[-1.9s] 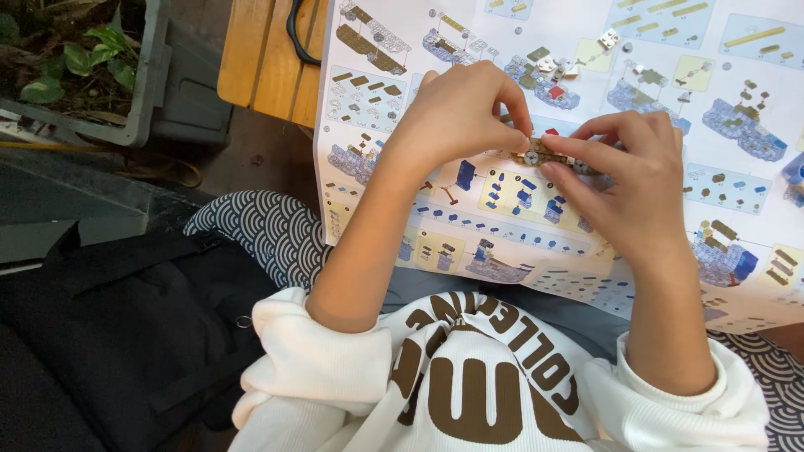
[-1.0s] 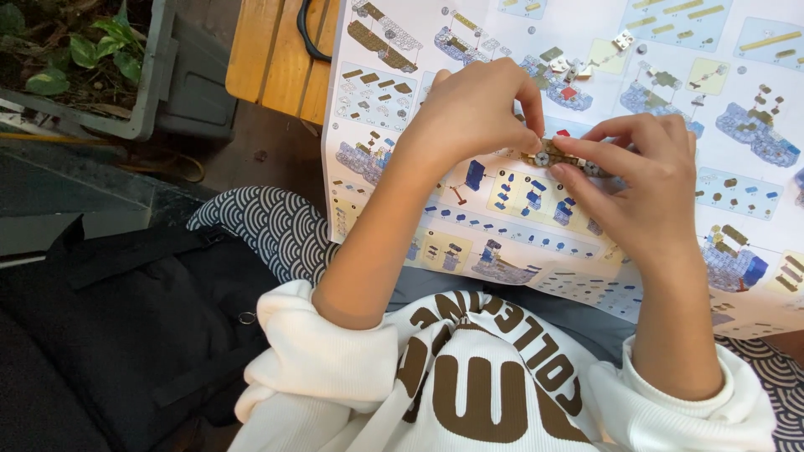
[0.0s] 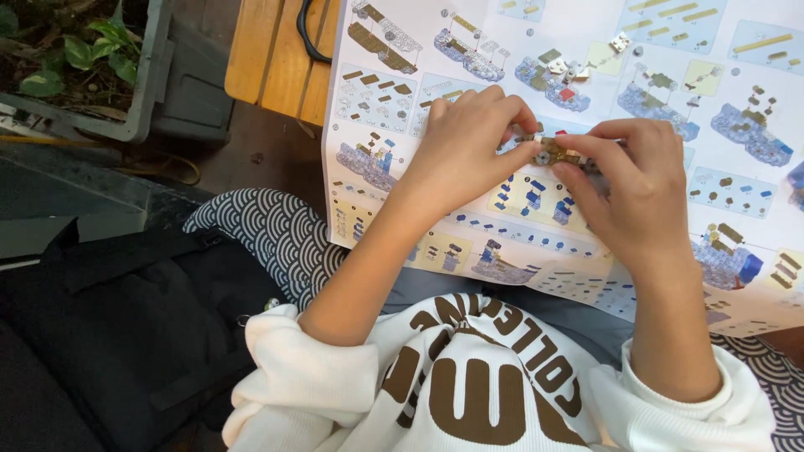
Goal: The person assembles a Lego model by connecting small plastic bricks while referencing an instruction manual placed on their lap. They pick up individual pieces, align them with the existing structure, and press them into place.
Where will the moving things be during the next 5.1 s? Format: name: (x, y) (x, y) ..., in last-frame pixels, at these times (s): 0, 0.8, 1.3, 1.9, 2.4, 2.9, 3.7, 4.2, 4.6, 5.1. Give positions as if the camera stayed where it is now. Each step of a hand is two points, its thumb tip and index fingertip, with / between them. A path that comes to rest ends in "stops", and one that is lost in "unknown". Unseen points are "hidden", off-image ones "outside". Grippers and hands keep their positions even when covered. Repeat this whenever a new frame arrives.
brown and white Lego boat assembly: (572, 154) (583, 160) (597, 145) (608, 149) (602, 165) (585, 178) (580, 164) (597, 161) (592, 156) (585, 156)
left hand: (538, 142)/(529, 140) (544, 156)/(538, 148) (546, 130)/(538, 145) (555, 144)/(550, 147) (557, 174)/(566, 157) (551, 183)/(556, 173) (533, 172)/(538, 143) (540, 164)/(538, 145) (543, 161)/(537, 146) (536, 170)/(545, 139)
right hand: (560, 159)/(563, 139) (563, 161)/(575, 153) (679, 127)/(655, 85) (616, 147)/(637, 109) (568, 172)/(587, 151) (562, 171)/(571, 169) (562, 144)/(568, 136) (637, 53)/(646, 43) (646, 54)/(649, 58) (557, 156)/(561, 164)

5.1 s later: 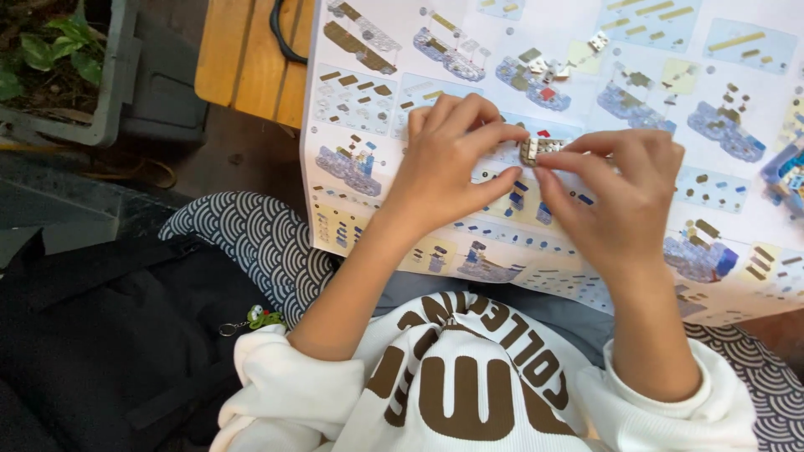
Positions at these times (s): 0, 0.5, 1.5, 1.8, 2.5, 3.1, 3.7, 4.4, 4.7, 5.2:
brown and white Lego boat assembly: (565, 154) (570, 155) (562, 153) (564, 153) (578, 154) (578, 152) (579, 151) (576, 145) (576, 145) (578, 139)
small gray round Lego piece: (627, 73) (627, 73) (627, 73) (627, 73) (627, 73) (627, 73) (628, 84) (563, 161) (541, 187) hidden
left hand: (517, 169)/(525, 137) (515, 167)/(525, 142) (518, 162)/(521, 143) (519, 162)/(521, 146) (519, 166)/(522, 148) (516, 167)/(521, 145) (526, 172)/(523, 144) (520, 168)/(516, 168) stops
right hand: (537, 154)/(541, 162) (529, 158)/(529, 158) (528, 157)/(532, 161) (525, 158)/(535, 165) (530, 170)/(541, 180) (537, 167)/(533, 171) (630, 86)/(633, 80) (568, 155)/(580, 151) (538, 187)/(550, 183) (523, 177)/(532, 173)

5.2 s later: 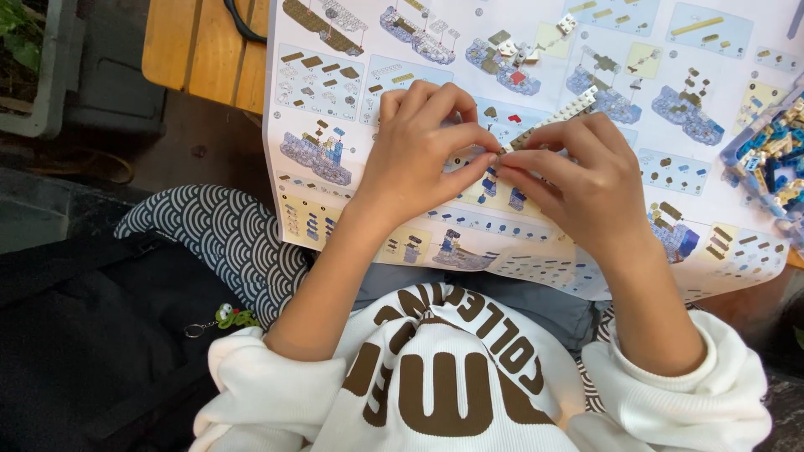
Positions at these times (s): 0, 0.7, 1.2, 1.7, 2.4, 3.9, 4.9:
left hand: (494, 152)/(492, 152) (493, 151)/(498, 141) (497, 152)/(502, 150) (498, 153)/(499, 149) (496, 154)/(500, 150) (494, 155)/(497, 151) (496, 144)/(500, 129)
right hand: (498, 163)/(506, 159) (514, 157)/(514, 160) (513, 154)/(516, 164) (508, 166)/(513, 168) (504, 170)/(513, 173) (513, 161)/(529, 182) (521, 207)/(509, 171)

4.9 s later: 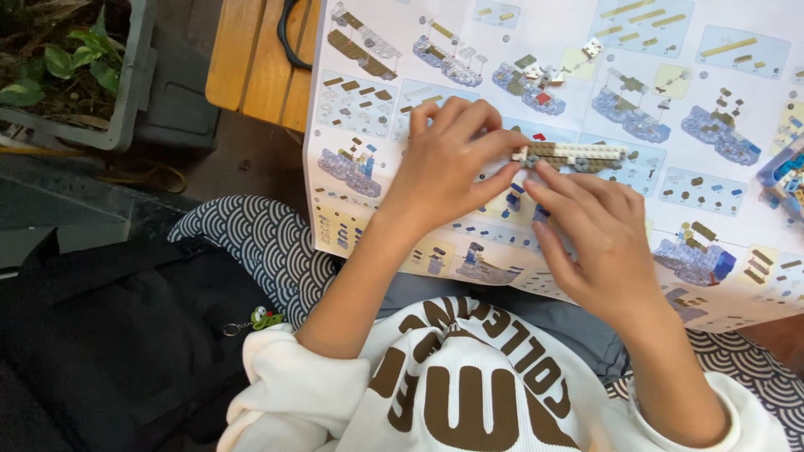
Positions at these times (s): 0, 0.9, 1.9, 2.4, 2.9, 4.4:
brown and white Lego boat assembly: (570, 156) (562, 154) (548, 155) (561, 153) (565, 156) (528, 158)
small white Lego brick: hidden hidden hidden hidden (568, 62) (512, 139)
left hand: (516, 160)/(520, 146) (521, 169)/(518, 138) (509, 171)/(503, 143) (521, 167)/(518, 153) (518, 162)/(509, 157) (509, 145)/(506, 149)
right hand: (540, 222)/(528, 187) (622, 91)/(622, 62) (534, 59)/(537, 59) (637, 43)/(629, 24) (576, 66)/(572, 48) (517, 135)/(515, 137)

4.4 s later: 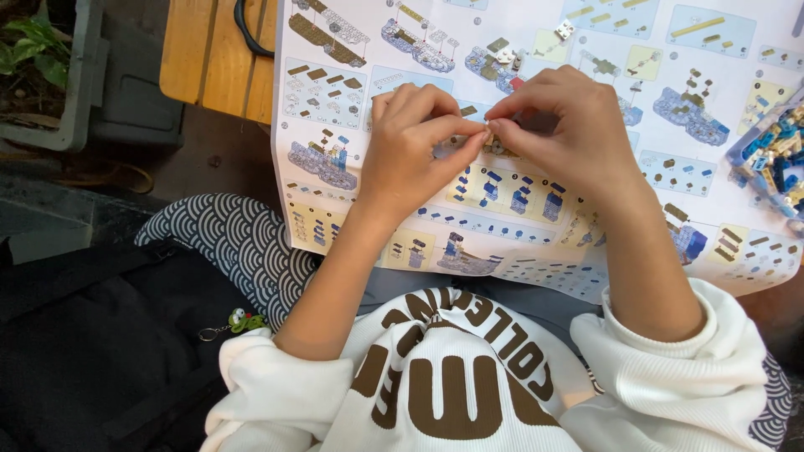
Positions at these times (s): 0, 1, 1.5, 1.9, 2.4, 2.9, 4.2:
brown and white Lego boat assembly: (505, 144) (497, 134) (510, 132) (554, 78) (582, 112) (527, 119) (518, 123)
small white Lego brick: (487, 126) (484, 130) (492, 130) (545, 58) (577, 98) (479, 95) (473, 115)
left hand: (484, 132)/(482, 136) (480, 147)/(471, 124) (493, 144)/(487, 118) (532, 70)/(540, 64) (566, 108)/(562, 117) (466, 112)/(472, 112) (478, 132)/(474, 101)
right hand: (493, 121)/(491, 123) (495, 128)/(489, 126) (498, 122)/(495, 118) (549, 62)/(557, 57) (570, 104)/(576, 96) (519, 148)/(548, 91) (519, 139)/(533, 108)

